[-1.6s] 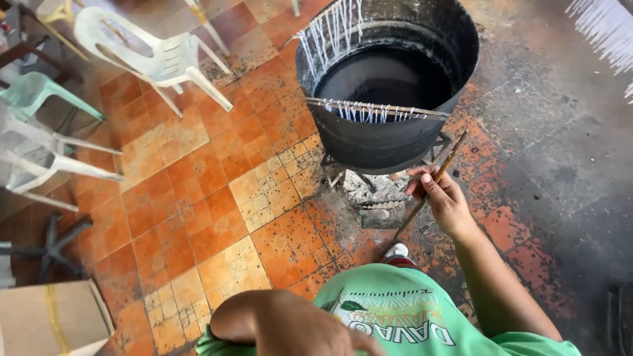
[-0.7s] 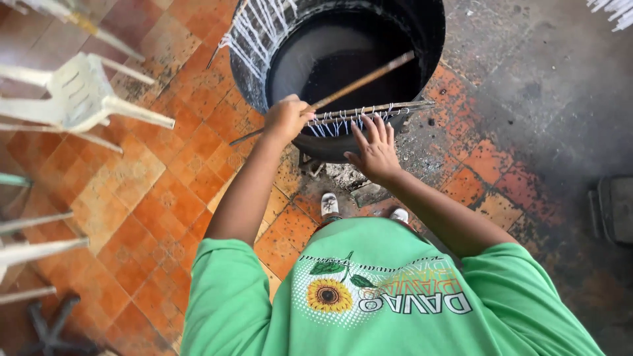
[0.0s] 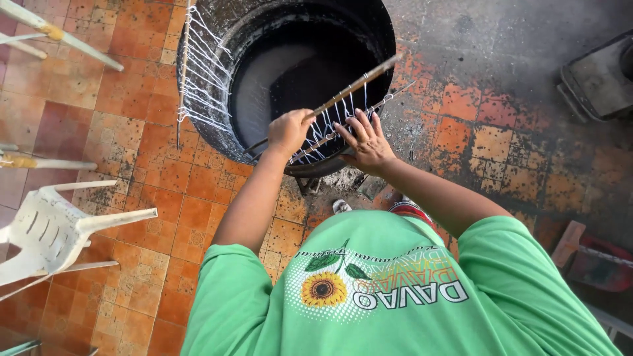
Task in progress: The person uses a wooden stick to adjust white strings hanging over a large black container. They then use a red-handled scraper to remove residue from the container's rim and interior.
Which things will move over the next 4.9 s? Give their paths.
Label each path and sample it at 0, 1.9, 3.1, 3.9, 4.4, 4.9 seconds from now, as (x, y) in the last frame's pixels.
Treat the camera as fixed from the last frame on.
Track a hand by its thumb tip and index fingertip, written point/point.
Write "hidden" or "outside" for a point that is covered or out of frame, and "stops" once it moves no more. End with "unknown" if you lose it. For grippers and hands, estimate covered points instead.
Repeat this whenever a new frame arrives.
plain wooden stick: (322, 108) (173, 166) outside outside outside outside
wooden rod with white strings: (341, 97) (261, 166) outside outside outside outside
left hand: (313, 119)/(313, 116) (192, 180)/(185, 190) outside outside outside outside
right hand: (339, 160)/(335, 125) (424, 75)/(422, 26) outside outside outside outside

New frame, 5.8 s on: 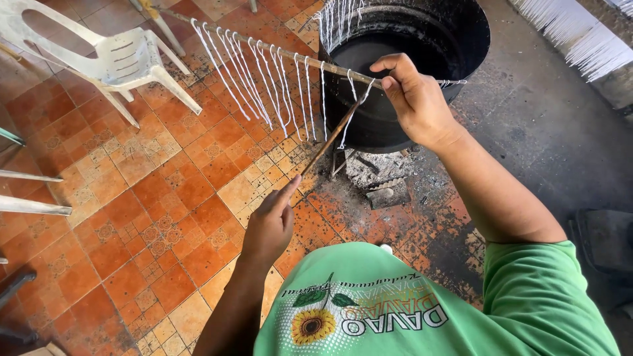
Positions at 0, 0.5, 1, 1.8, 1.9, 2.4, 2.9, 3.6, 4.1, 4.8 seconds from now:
plain wooden stick: (309, 166) (297, 213) (303, 154) (286, 161) (290, 162) (280, 164) (282, 165) (274, 164) (257, 161) (253, 161)
wooden rod with white strings: (284, 53) (304, 25) (303, 51) (300, 62) stops
left hand: (287, 205)/(295, 176) (289, 226)/(299, 206) (280, 195)/(289, 166) (267, 199)/(275, 171) (270, 200)/(279, 172) (266, 203)/(273, 175) (266, 203)/(273, 175) (259, 203)/(268, 172) (245, 201)/(252, 169) (241, 201)/(248, 169)
right hand: (386, 77)/(376, 70) (404, 47)/(391, 41) (396, 70)/(388, 66) (390, 77)/(379, 74) (389, 79)/(378, 75) (388, 82)/(377, 78) (391, 83)/(381, 79) stops

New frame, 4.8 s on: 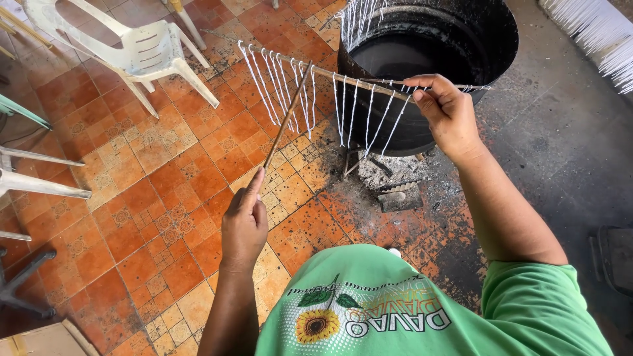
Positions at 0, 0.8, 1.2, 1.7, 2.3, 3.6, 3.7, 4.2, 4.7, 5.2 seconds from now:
plain wooden stick: (268, 160) (289, 189) (243, 176) (264, 164) (283, 201) (258, 162) (255, 162) (249, 165) (226, 158) (220, 152)
wooden rod with white strings: (323, 67) (325, 63) (327, 71) (326, 75) (323, 69) (333, 85) stops
left hand: (254, 199)/(263, 168) (281, 209)/(286, 188) (237, 212)/(238, 183) (251, 202)/(258, 171) (277, 219)/(281, 199) (246, 202)/(252, 168) (245, 201)/(250, 168) (238, 203)/(241, 170) (221, 196)/(223, 164) (218, 192)/(217, 160)

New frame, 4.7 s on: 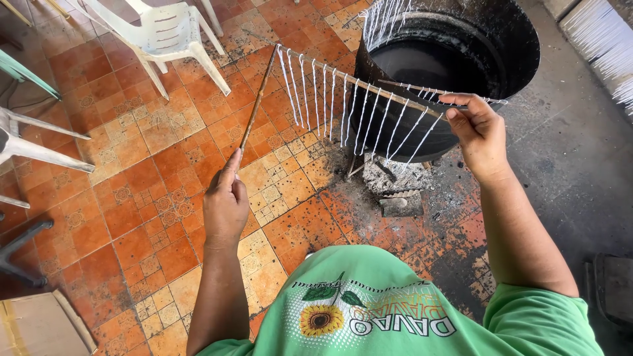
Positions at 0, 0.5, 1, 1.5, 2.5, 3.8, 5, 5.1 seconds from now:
plain wooden stick: (243, 142) (238, 136) (247, 137) (252, 133) (246, 152) (493, 229) (605, 118) outside
wooden rod with white strings: (356, 81) (355, 81) (359, 79) (364, 85) (391, 86) outside outside outside
left hand: (234, 180)/(239, 147) (231, 175)/(234, 143) (237, 176)/(243, 142) (241, 171)/(248, 137) (237, 177)/(242, 154) (476, 227)/(490, 222) (595, 127)/(595, 127) outside
right hand: (451, 110)/(442, 100) (451, 110)/(442, 100) (456, 110)/(447, 100) (462, 114)/(453, 103) (486, 136)/(483, 126) outside outside outside

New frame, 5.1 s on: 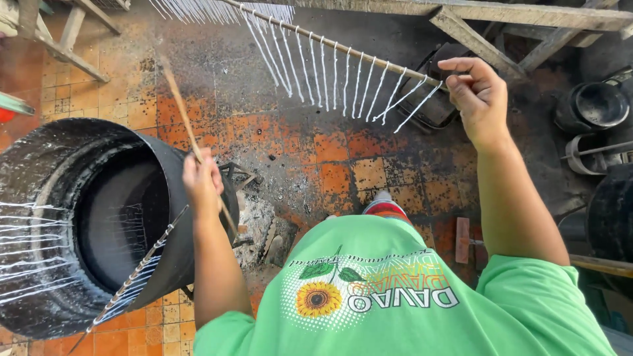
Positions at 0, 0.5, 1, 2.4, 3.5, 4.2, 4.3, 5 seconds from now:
plain wooden stick: (196, 150) outside outside outside outside outside (261, 9) (384, 214)
wooden rod with white strings: (336, 45) outside outside outside outside outside outside hidden
left hand: (210, 162)/(211, 154) outside outside outside outside outside (276, 14)/(277, 23) (395, 209)/(397, 215)
right hand: (451, 76)/(442, 69) outside outside outside outside outside outside (351, 91)/(348, 95)

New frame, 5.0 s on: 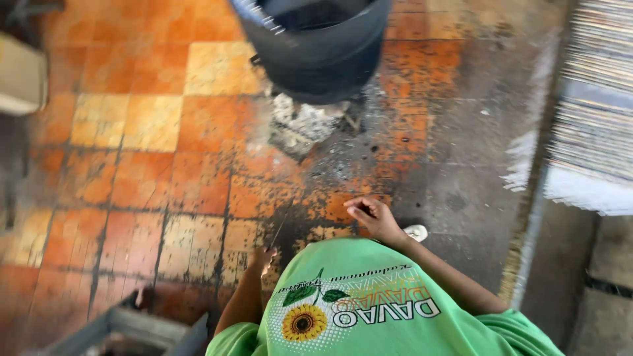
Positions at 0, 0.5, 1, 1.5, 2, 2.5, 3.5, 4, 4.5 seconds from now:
plain wooden stick: (274, 237) (235, 174) (189, 100) (129, 2) outside outside outside outside outside
wooden rod with white strings: (259, 12) (259, 12) (259, 12) (259, 12) (250, 8) outside outside hidden hidden
left hand: (275, 248)/(272, 250) (243, 342)/(246, 340) (194, 233)/(196, 242) (142, 4)/(148, 16) outside outside outside outside outside
right hand: (352, 204)/(350, 201) (233, 243)/(230, 240) (168, 134)/(168, 133) (253, 22)/(255, 6) (271, 26)/(271, 15) outside outside unknown

